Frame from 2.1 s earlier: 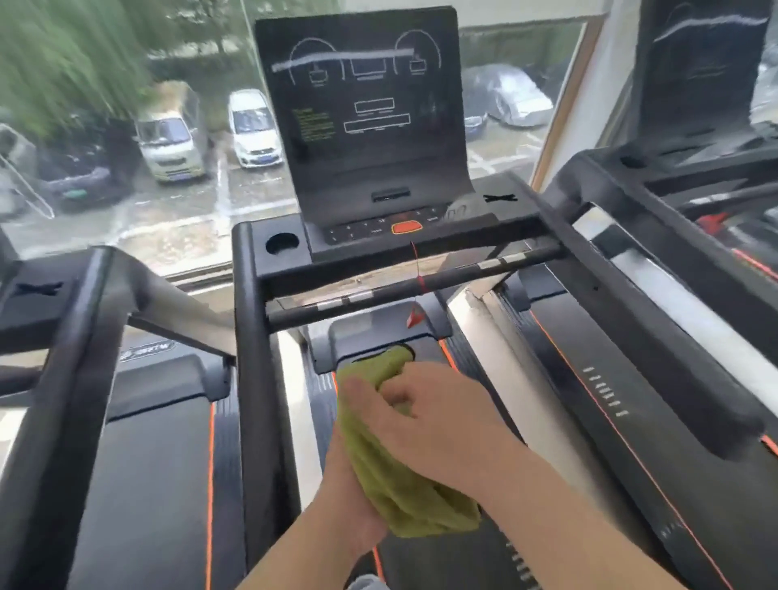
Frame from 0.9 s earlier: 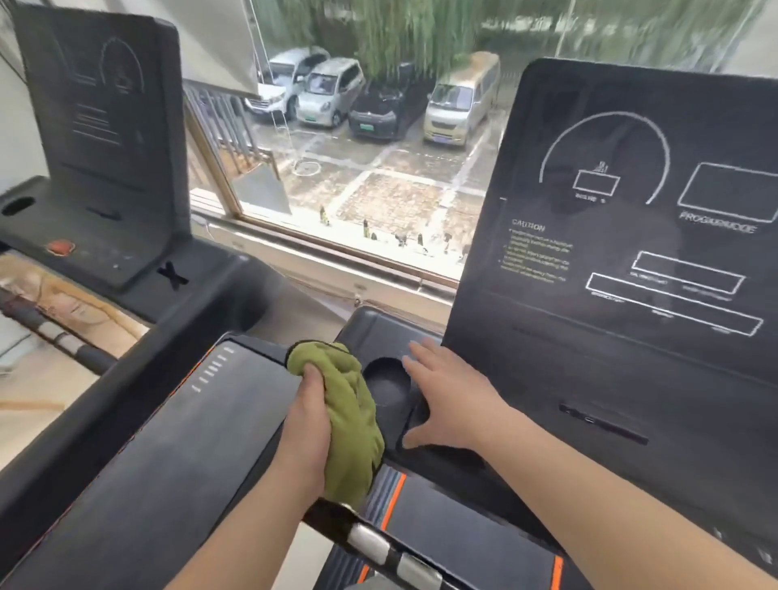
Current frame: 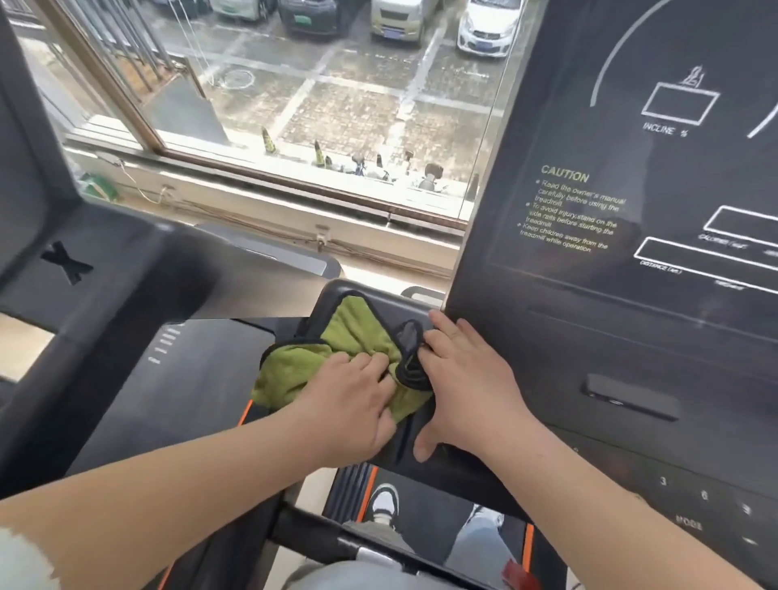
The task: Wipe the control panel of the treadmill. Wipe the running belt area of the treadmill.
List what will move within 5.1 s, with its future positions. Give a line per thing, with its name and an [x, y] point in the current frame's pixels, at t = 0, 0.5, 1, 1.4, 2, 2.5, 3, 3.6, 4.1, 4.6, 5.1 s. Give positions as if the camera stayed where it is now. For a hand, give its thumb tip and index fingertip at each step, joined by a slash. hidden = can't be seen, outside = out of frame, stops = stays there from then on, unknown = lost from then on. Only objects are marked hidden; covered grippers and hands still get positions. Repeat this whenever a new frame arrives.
green cleaning cloth: [340, 359] [399, 410] [332, 347] [372, 424] [343, 363] [353, 428] [293, 384] [355, 368] [391, 438] [276, 417] [363, 344]
left hand: [394, 406]/[377, 394] [393, 364]/[393, 367] [386, 388]/[386, 372] [408, 391]/[394, 379] [370, 410]/[386, 373] [391, 370]/[393, 386] [289, 350]/[287, 354] [404, 397]/[386, 376] [406, 380]/[396, 369] [259, 372]/[248, 397] [401, 382]/[388, 373]
right hand: [402, 454]/[413, 338] [413, 412]/[405, 314] [404, 454]/[405, 320] [406, 447]/[403, 318] [403, 454]/[404, 321] [405, 455]/[402, 313] [405, 453]/[406, 310] [402, 449]/[404, 312] [413, 433]/[406, 304] [403, 447]/[403, 309] [403, 452]/[405, 312]

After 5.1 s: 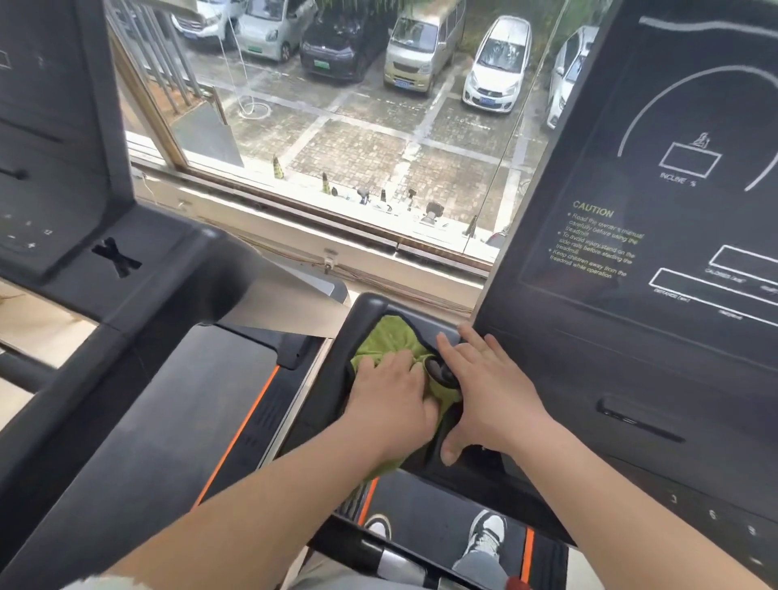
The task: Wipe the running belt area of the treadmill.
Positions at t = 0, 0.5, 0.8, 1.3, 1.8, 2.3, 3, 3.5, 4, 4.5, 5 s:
green cleaning cloth: [395, 353] [414, 352] [422, 321] [434, 315] [433, 323] [433, 321] [425, 418] [475, 377] [388, 462] [401, 323] [442, 317]
left hand: [432, 390]/[416, 383] [430, 396]/[426, 350] [442, 340]/[437, 299] [439, 324]/[428, 311] [439, 330]/[427, 303] [435, 332]/[426, 311] [411, 483]/[419, 464] [493, 412]/[482, 392] [357, 398]/[369, 423] [429, 363]/[424, 327] [454, 298]/[428, 314]
right hand: [433, 456]/[438, 325] [434, 450]/[472, 311] [437, 451]/[472, 313] [437, 451]/[471, 314] [435, 449]/[477, 311] [437, 449]/[477, 339] [457, 451]/[475, 344] [554, 421]/[523, 402] [473, 380]/[464, 388] [464, 363]/[464, 374] [457, 350]/[450, 351]

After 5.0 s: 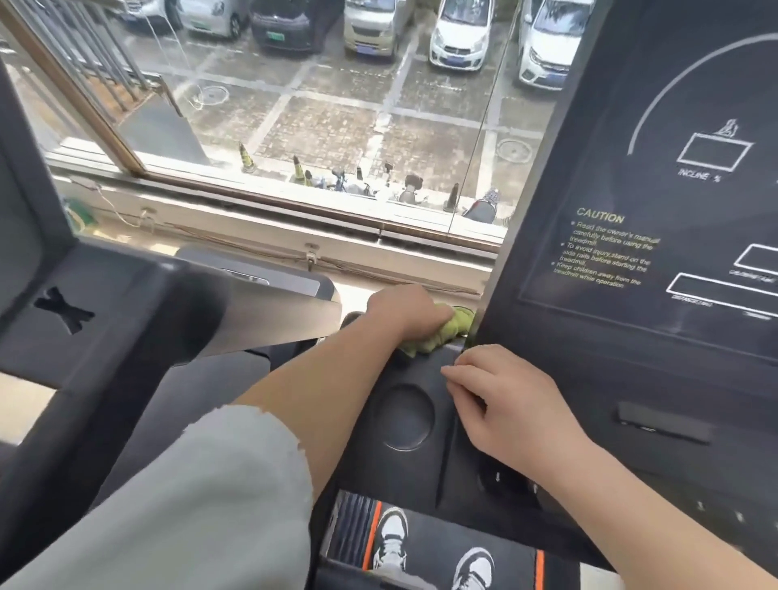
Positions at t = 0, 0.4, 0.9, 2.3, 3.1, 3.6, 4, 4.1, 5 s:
green cleaning cloth: [438, 331] [419, 349] [387, 325] [372, 373] [430, 351] [415, 352] [419, 329] [396, 322] [332, 427]
left hand: [449, 311]/[423, 328] [431, 407]/[419, 359] [386, 321]/[374, 310] [388, 432]/[378, 389] [455, 345]/[437, 326] [427, 403]/[419, 364] [403, 317]/[396, 309] [384, 300]/[376, 297] [338, 438]/[303, 410]
right hand: [460, 381]/[452, 381] [461, 381]/[450, 380] [435, 388]/[426, 390] [447, 419]/[443, 398] [453, 434]/[469, 382] [474, 457]/[468, 406] [450, 440]/[437, 381] [446, 436]/[438, 384] [445, 424]/[436, 403]

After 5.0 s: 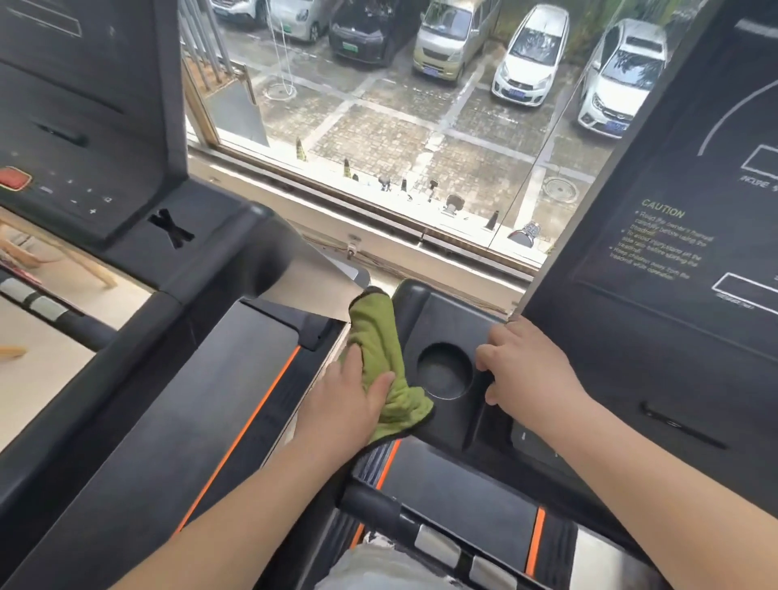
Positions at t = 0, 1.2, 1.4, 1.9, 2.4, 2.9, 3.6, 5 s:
green cleaning cloth: [382, 365] [289, 555] [315, 502] [322, 495] [277, 525] [284, 524] outside outside
left hand: [387, 372]/[356, 348] [310, 571]/[253, 524] [334, 510]/[288, 468] [339, 526]/[301, 459] [268, 480]/[274, 507] [299, 525]/[273, 509] outside outside
right hand: [484, 380]/[478, 362] [383, 535]/[399, 526] [393, 540]/[388, 511] [391, 537]/[389, 519] [382, 526]/[378, 521] [384, 543]/[389, 531] outside/[273, 517] outside

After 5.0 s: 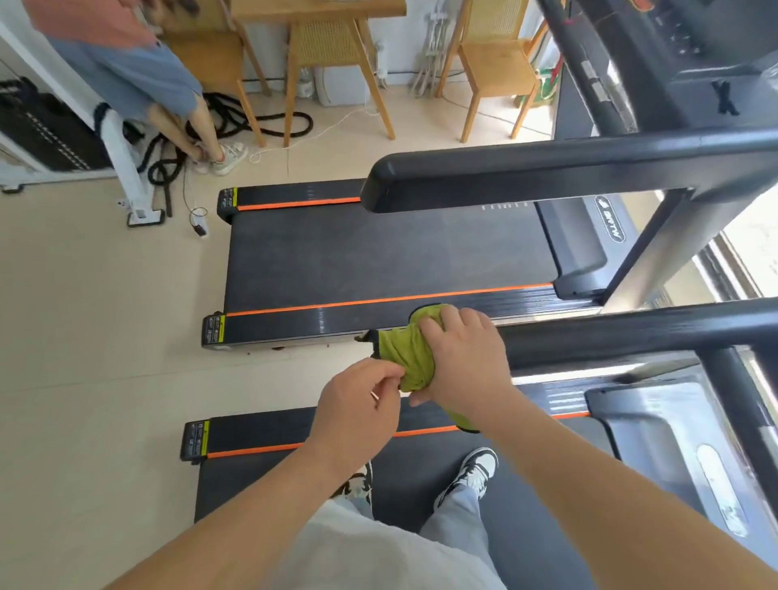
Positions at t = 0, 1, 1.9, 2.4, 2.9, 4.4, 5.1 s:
green cleaning cloth: [416, 353] [422, 357] [448, 353] [440, 351] [458, 351] [674, 327] [442, 355]
left hand: [388, 378]/[403, 373] [363, 372]/[378, 368] [492, 363]/[443, 326] [462, 357]/[425, 329] [486, 307]/[453, 329] [697, 358]/[673, 299] [417, 389]/[442, 327]
right hand: [409, 412]/[430, 338] [434, 382]/[453, 333] [504, 395]/[504, 313] [509, 372]/[509, 330] [524, 391]/[516, 327] [730, 344]/[737, 358] [493, 363]/[466, 394]

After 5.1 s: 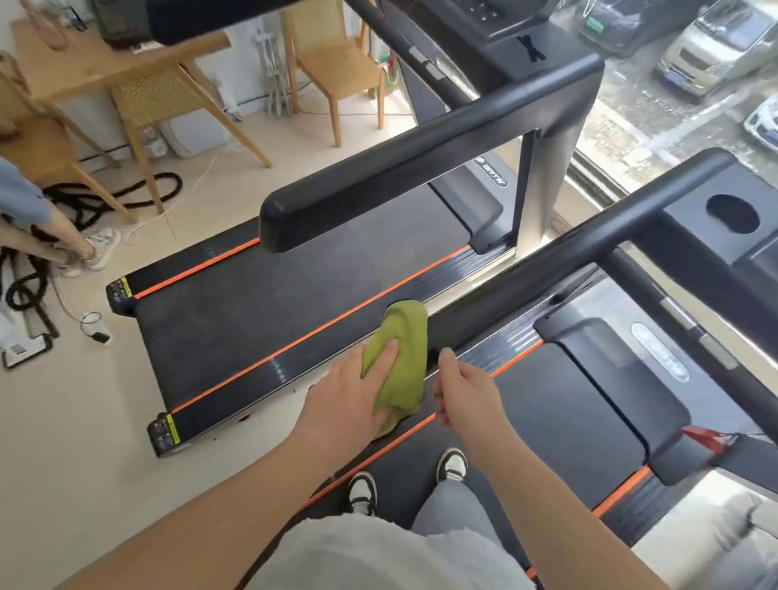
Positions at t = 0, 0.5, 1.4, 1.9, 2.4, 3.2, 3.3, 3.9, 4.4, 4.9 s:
green cleaning cloth: [401, 362] [505, 340] [619, 273] [548, 268] [474, 316] [451, 320] [420, 335] [363, 459] [614, 441] [719, 379]
left hand: [393, 405]/[391, 338] [522, 375]/[502, 326] [642, 254]/[627, 244] [529, 245]/[520, 228] [439, 280]/[438, 276] [368, 309]/[377, 298] [348, 314]/[359, 303] [361, 350]/[375, 348] [653, 449]/[642, 431] [716, 364]/[676, 365]
right hand: [447, 350]/[437, 389] [560, 334]/[514, 344] [618, 273]/[629, 299] [577, 228]/[598, 297] [491, 279]/[556, 322] [438, 305]/[498, 284] [404, 323]/[455, 294] [383, 446]/[379, 417] [674, 426]/[617, 390] [736, 396]/[751, 312]

